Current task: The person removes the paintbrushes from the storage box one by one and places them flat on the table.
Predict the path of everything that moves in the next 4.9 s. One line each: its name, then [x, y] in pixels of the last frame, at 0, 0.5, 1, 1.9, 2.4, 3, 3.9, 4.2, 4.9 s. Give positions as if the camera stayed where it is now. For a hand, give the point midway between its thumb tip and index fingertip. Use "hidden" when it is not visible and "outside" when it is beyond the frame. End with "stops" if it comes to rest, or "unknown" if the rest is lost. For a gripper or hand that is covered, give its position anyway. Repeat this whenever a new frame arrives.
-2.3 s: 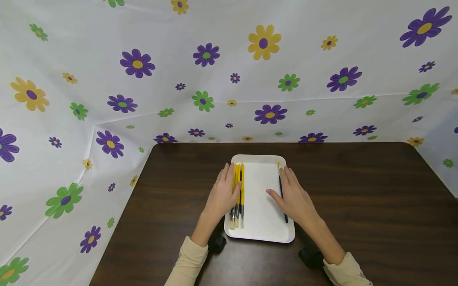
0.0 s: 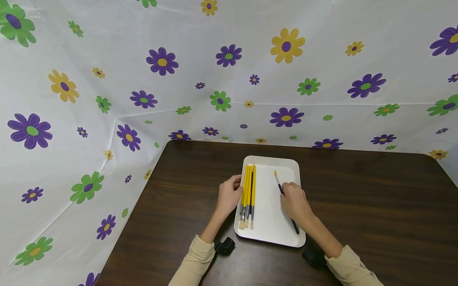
dark blue paintbrush: [286, 202] [281, 200] [284, 194] [321, 199] [324, 202] stops
right hand: [290, 197] [283, 190] [288, 183] [327, 188] [329, 194] [329, 195] [313, 182] [289, 182] [262, 189]

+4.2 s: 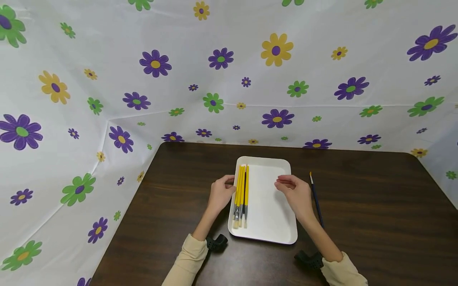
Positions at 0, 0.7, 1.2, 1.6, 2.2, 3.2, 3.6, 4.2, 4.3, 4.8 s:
yellow paintbrush: [247, 196] [247, 196] [246, 196] [243, 196] [244, 195] [276, 183] [301, 182] [325, 192] [327, 194] [325, 197]
right hand: [280, 181] [255, 189] [250, 190] [248, 191] [246, 190] [280, 176] [306, 174] [327, 186] [328, 188] [330, 192]

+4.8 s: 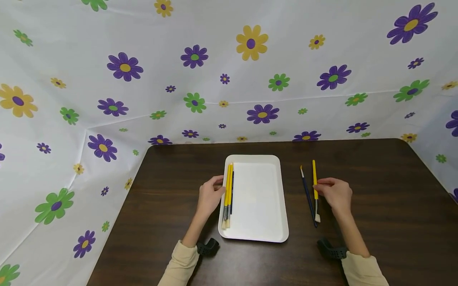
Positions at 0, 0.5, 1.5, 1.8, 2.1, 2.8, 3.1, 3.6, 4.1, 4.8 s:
right hand: [320, 186] [320, 187] [325, 185] [322, 180] [305, 177] [263, 176] [246, 181] [238, 185] stops

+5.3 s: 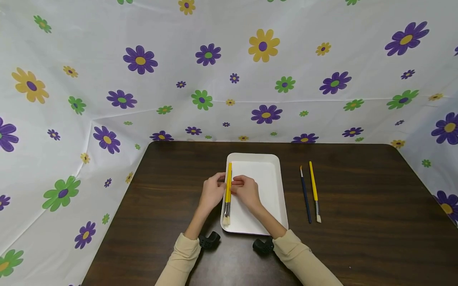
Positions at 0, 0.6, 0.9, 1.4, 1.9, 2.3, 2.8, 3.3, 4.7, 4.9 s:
wide yellow paintbrush: [229, 192] [229, 192] [227, 193] [230, 194] [233, 194] [240, 191] [251, 183] [266, 179] [304, 173] [308, 173]
right hand: [234, 185] [233, 186] [231, 187] [233, 186] [235, 184] [241, 182] [254, 175] [270, 169] [308, 164] [313, 164]

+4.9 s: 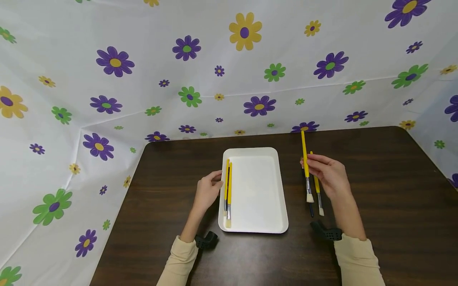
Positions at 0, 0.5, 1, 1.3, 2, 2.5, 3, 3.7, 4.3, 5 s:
wide yellow paintbrush: [306, 167] [315, 168] [325, 172] [326, 177] [328, 177] [323, 179] stops
right hand: [311, 157] [321, 158] [330, 163] [329, 168] [334, 170] [334, 171] [334, 170] [335, 163] [321, 157] [273, 168]

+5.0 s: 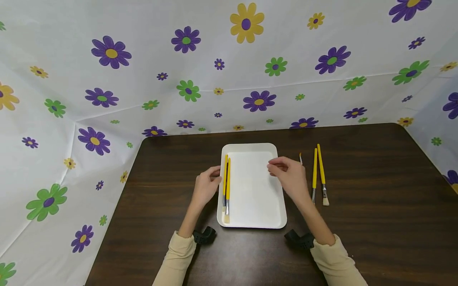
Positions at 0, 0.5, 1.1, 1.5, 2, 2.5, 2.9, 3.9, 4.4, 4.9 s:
thin yellow paintbrush: [225, 183] [225, 183] [225, 183] [225, 183] [224, 184] [223, 184] [224, 183] [226, 182] [232, 179] [251, 168]
right hand: [273, 164] [248, 176] [238, 179] [230, 184] [229, 187] [226, 189] [225, 189] [227, 188] [234, 185] [253, 174]

